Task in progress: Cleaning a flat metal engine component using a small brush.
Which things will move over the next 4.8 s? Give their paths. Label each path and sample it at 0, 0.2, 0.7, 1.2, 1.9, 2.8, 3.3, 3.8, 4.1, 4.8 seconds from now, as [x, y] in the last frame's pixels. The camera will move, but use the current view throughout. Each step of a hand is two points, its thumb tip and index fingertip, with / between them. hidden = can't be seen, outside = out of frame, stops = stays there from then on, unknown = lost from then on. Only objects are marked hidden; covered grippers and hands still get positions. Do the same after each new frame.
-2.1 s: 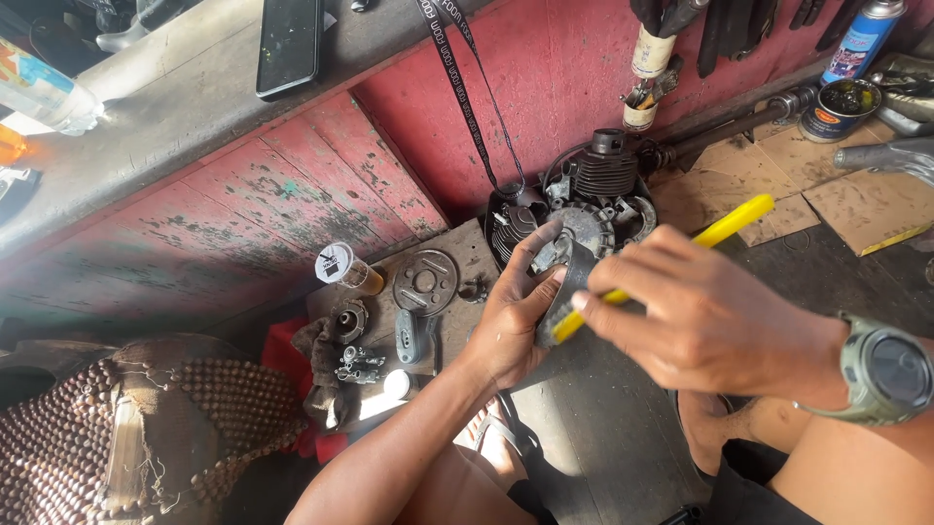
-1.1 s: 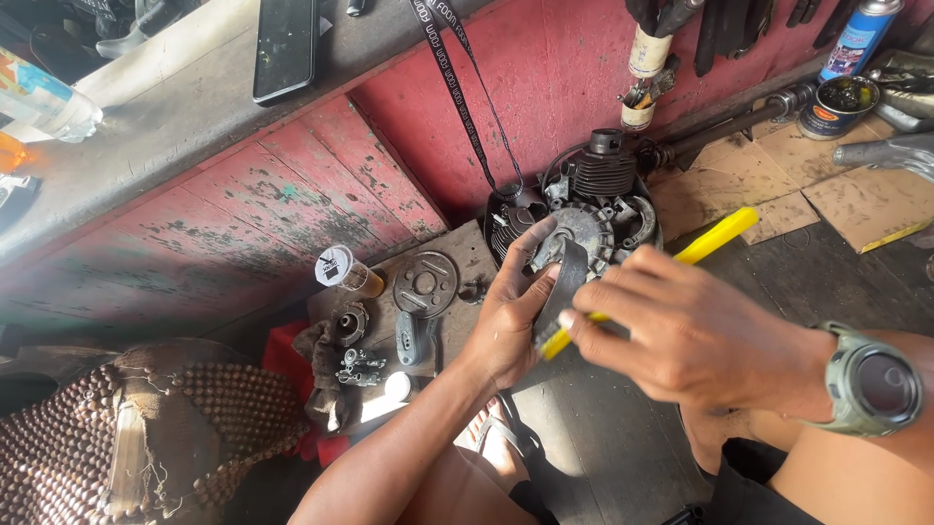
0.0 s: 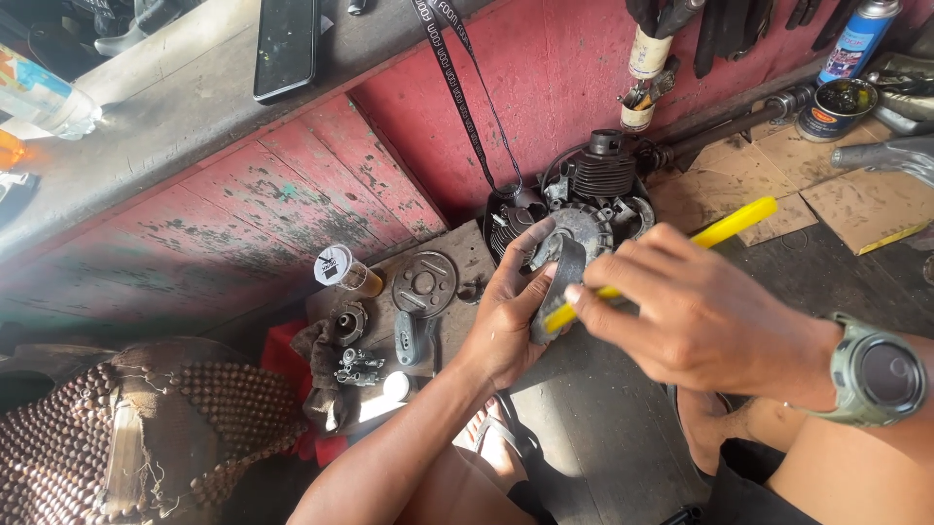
yellow-handled brush: [661, 264] [640, 288] [648, 272] [664, 253] [638, 292] [641, 296] [661, 273] [671, 261] [655, 285] [646, 291]
left hand: [555, 272]/[553, 220] [555, 272]/[553, 221] [554, 271]/[553, 222] [554, 272]/[553, 222] [557, 275]/[552, 222] [561, 279]/[554, 224] [561, 276]/[550, 224] [553, 284]/[536, 222] [557, 279]/[529, 223] [557, 272]/[543, 235]
right hand: [598, 312]/[580, 298] [587, 331]/[577, 328] [596, 328]/[575, 313] [615, 309]/[581, 289] [596, 349]/[571, 332] [596, 356]/[576, 341] [604, 337]/[582, 310] [617, 318]/[586, 300] [604, 350]/[581, 328] [595, 349]/[577, 335]

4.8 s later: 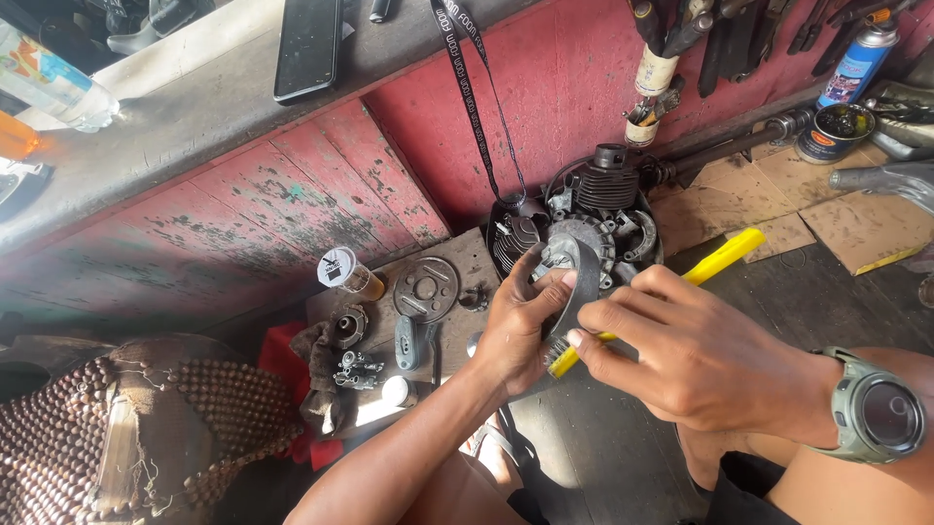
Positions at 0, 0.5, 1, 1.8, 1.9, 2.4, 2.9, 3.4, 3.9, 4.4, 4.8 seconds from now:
yellow-handled brush: [657, 302] [670, 292] [705, 263] [693, 269] [691, 269] [674, 291] [672, 292] [690, 266] [684, 276] [685, 274] [702, 258]
curved gray metal brake shoe: [581, 292] [579, 290] [580, 287] [580, 290] [579, 289] [579, 292] [577, 291] [566, 283] [567, 286] [560, 280] [559, 276]
left hand: [565, 281]/[551, 244] [564, 282]/[538, 242] [563, 283]/[538, 242] [568, 284]/[542, 238] [566, 284]/[541, 239] [568, 284]/[542, 238] [565, 282]/[540, 236] [551, 274]/[531, 242] [550, 272]/[528, 245] [543, 268]/[522, 243] [541, 266]/[522, 240]
right hand: [604, 357]/[587, 343] [611, 345]/[597, 334] [647, 321]/[613, 299] [629, 316]/[606, 303] [627, 318]/[604, 303] [610, 341]/[597, 327] [610, 339]/[591, 322] [622, 303]/[606, 296] [614, 316]/[599, 306] [612, 302]/[603, 300] [637, 299]/[608, 279]

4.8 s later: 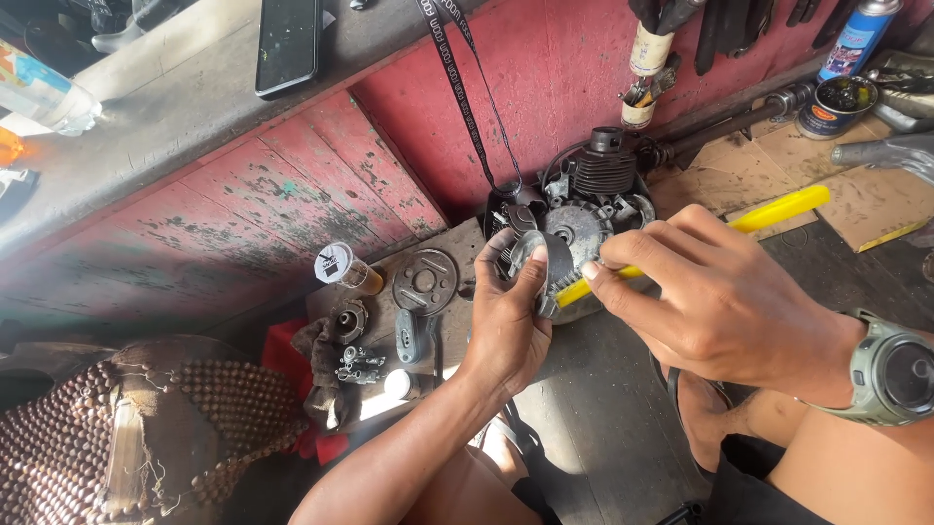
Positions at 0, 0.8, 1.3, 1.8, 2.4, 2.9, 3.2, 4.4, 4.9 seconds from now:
yellow-handled brush: [692, 245] [708, 219] [618, 247] [653, 224] [697, 195] [684, 221] [699, 208] [682, 235] [703, 206]
curved gray metal brake shoe: [552, 268] [559, 270] [558, 266] [582, 267] [559, 260] [572, 269] [571, 278] [571, 291] [570, 287]
left hand: [533, 259]/[513, 232] [548, 268]/[541, 216] [563, 275]/[549, 241] [588, 286]/[577, 259] [540, 272]/[550, 253] [549, 271]/[566, 286] [554, 276]/[571, 284] [574, 314]/[581, 293] [569, 309]/[577, 291]
right hand: [628, 289]/[597, 270] [638, 254]/[624, 239] [614, 267]/[603, 237] [638, 234]/[632, 206] [657, 222]/[661, 199] [618, 273]/[639, 262] [614, 257]/[652, 259] [597, 288]/[627, 283] [614, 252]/[658, 262]

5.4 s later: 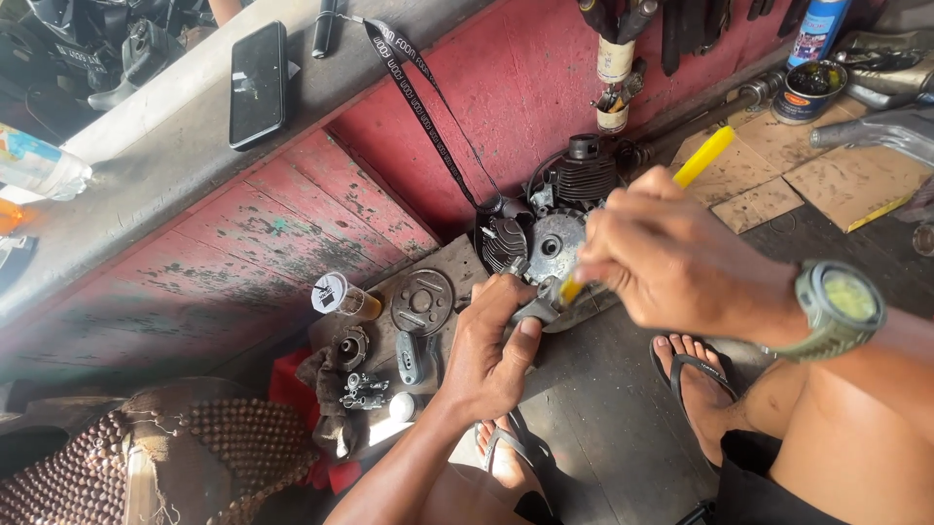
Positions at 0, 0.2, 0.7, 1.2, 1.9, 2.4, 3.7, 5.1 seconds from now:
yellow-handled brush: [648, 214] [635, 242] [651, 212] [633, 235] [644, 213] [658, 229] [647, 216] [631, 235]
curved gray metal brake shoe: [536, 302] [535, 302] [538, 297] [537, 301] [538, 297] [540, 291] [542, 267] [541, 276]
left hand: [537, 329]/[545, 306] [538, 329]/[541, 302] [541, 321]/[547, 300] [547, 321]/[549, 303] [538, 325]/[546, 298] [551, 331]/[543, 293] [554, 320]/[548, 283] [548, 316]/[546, 276]
right hand: [570, 268]/[608, 272] [565, 297]/[586, 288] [578, 258]/[601, 251] [558, 295]/[590, 287] [572, 263]/[602, 265] [563, 289]/[583, 284] [574, 270]/[610, 281] [569, 286]/[595, 284]

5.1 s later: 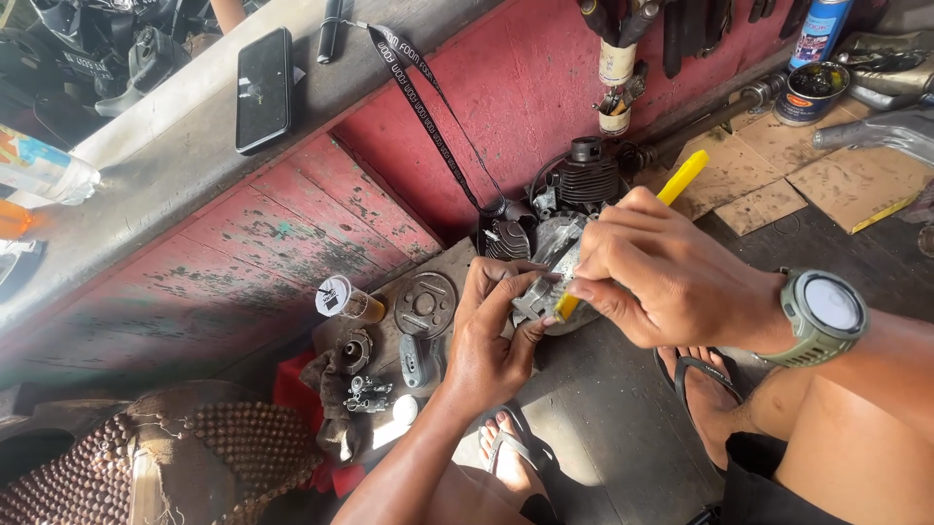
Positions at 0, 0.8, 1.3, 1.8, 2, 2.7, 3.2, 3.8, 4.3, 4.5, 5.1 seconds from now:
yellow-handled brush: [632, 235] [631, 231] [656, 190] [640, 208] [629, 232] [637, 238] [636, 253] [639, 253] [626, 278] [629, 277] [618, 301]
curved gray metal brake shoe: [543, 277] [542, 280] [562, 332] [533, 340] [532, 338] [528, 335] [524, 331] [516, 331] [513, 341] [511, 344] [512, 352]
left hand: [550, 316]/[548, 277] [559, 315]/[551, 275] [531, 290]/[524, 254] [512, 274]/[527, 264] [513, 273]/[532, 263] [506, 270]/[526, 266] [505, 271]/[526, 273] [504, 273]/[525, 273] [501, 273]/[525, 266] [498, 272]/[523, 262] [503, 273]/[530, 255]
right hand: [571, 287]/[596, 284] [580, 277]/[604, 271] [599, 236]/[611, 225] [580, 240]/[593, 232] [575, 274]/[583, 273] [575, 268]/[585, 268] [579, 279]/[572, 274] [577, 273]/[576, 274] [566, 304]/[562, 297] [562, 295]/[575, 299] [556, 325]/[566, 327]

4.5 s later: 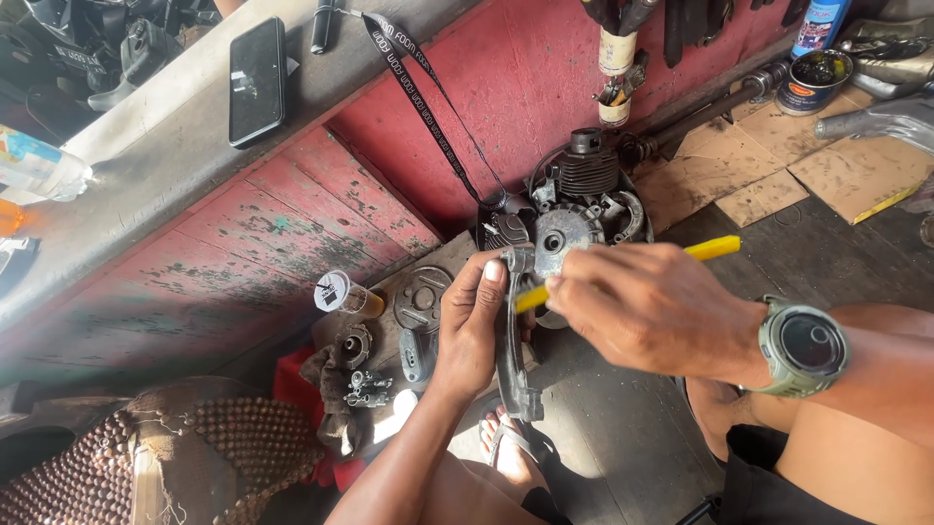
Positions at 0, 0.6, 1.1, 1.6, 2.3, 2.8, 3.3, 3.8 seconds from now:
yellow-handled brush: [628, 273] [616, 297] [618, 295] [618, 301] [613, 310] [611, 308] [608, 310] [624, 284]
curved gray metal brake shoe: [509, 341] [510, 349] [513, 344] [518, 352] [522, 361] [519, 359] [514, 360] [504, 339]
left hand: [495, 268]/[521, 258] [500, 270]/[528, 251] [499, 272]/[525, 251] [506, 284]/[527, 261] [524, 301]/[541, 276] [515, 297]/[532, 270] [500, 292]/[527, 269] [495, 273]/[522, 258]
right hand: [560, 292]/[573, 295] [554, 322]/[565, 324] [561, 318]/[567, 317] [563, 332]/[575, 331] [565, 351]/[576, 349] [559, 347]/[571, 345] [556, 343]/[572, 345] [570, 307]/[576, 297]

